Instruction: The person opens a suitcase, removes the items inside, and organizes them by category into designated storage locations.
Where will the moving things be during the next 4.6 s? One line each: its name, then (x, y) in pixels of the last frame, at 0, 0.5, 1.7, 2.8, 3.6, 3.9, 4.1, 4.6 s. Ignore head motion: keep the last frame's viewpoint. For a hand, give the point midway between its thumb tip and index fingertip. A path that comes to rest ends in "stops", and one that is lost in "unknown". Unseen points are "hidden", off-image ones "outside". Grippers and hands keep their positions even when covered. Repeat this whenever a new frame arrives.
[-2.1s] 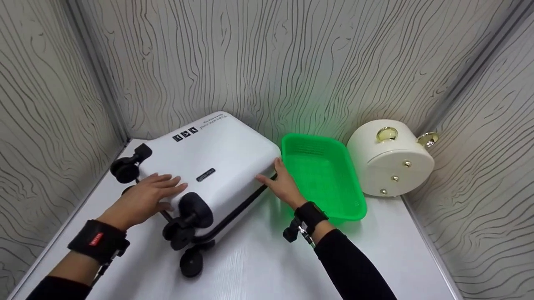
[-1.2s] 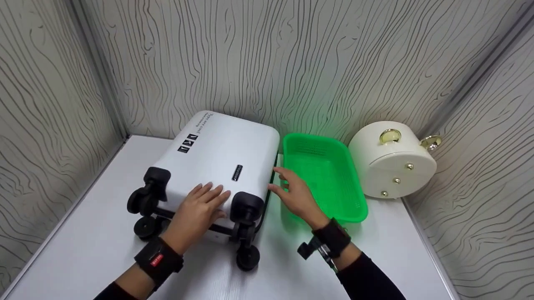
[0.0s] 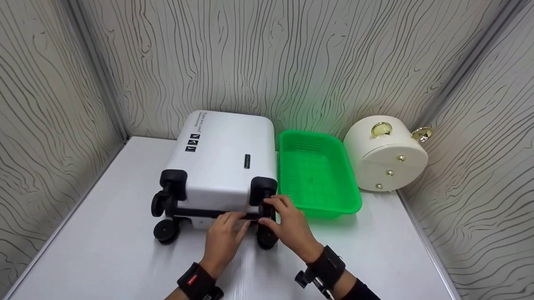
left hand: (255, 225) (264, 235) (224, 231) (159, 217) (185, 185) (192, 185) (192, 191) (194, 202)
right hand: (268, 217) (268, 217) (267, 218) (268, 219) (267, 220) (268, 219) (272, 216) (280, 206)

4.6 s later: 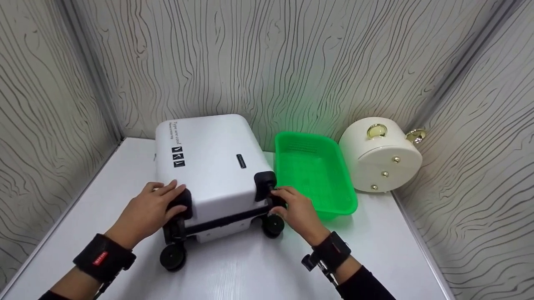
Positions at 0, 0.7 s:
right hand: (277, 207) (280, 190)

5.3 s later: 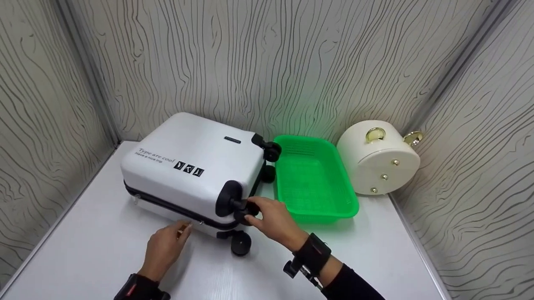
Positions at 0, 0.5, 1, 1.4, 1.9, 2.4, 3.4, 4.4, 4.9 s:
white wheeled suitcase: (196, 171) (194, 174) (192, 175) (193, 175) (193, 175) (204, 171) (220, 172) stops
left hand: (198, 231) (174, 211) (179, 210) (188, 214) (194, 213) (174, 198) (175, 183) (279, 227) (276, 229)
right hand: (252, 216) (239, 230) (237, 224) (270, 173) (272, 169) (274, 187) (270, 216) (273, 242) (268, 246)

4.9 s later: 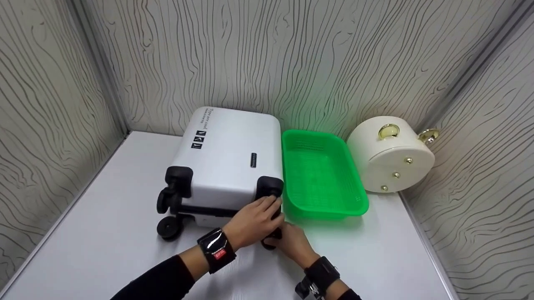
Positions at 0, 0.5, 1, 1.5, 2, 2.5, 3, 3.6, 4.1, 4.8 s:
white wheeled suitcase: (228, 166) (221, 159) (209, 160) (187, 162) (178, 165) (175, 167) stops
green plastic basket: (323, 174) (323, 174) (323, 174) (323, 174) (323, 174) (323, 174) (323, 174) (323, 174) (319, 177) (321, 189)
left hand: (283, 224) (262, 199) (206, 168) (108, 145) (50, 151) (40, 183) (59, 207) (113, 194) (207, 218) (231, 209)
right hand: (274, 241) (275, 240) (277, 239) (279, 213) (279, 212) (279, 213) (279, 215) (304, 216) (320, 223) (322, 239)

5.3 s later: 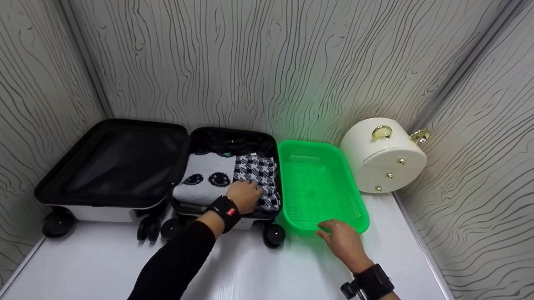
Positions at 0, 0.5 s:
left hand: (263, 205) (262, 188)
right hand: (323, 236) (318, 227)

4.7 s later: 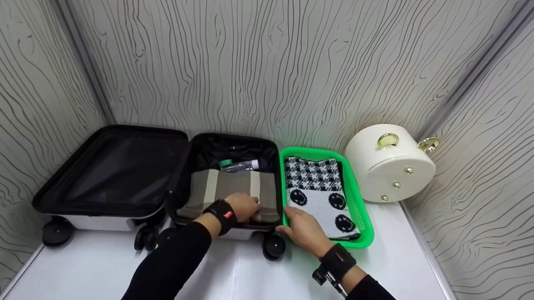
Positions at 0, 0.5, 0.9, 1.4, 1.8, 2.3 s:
brown plaid scarf: (231, 192) (234, 181) (236, 187) (227, 193) (228, 189) (237, 168)
left hand: (257, 222) (250, 199) (239, 191) (230, 188) (225, 184) (216, 167)
right hand: (286, 224) (286, 213) (279, 197) (256, 213) (267, 201) (277, 159)

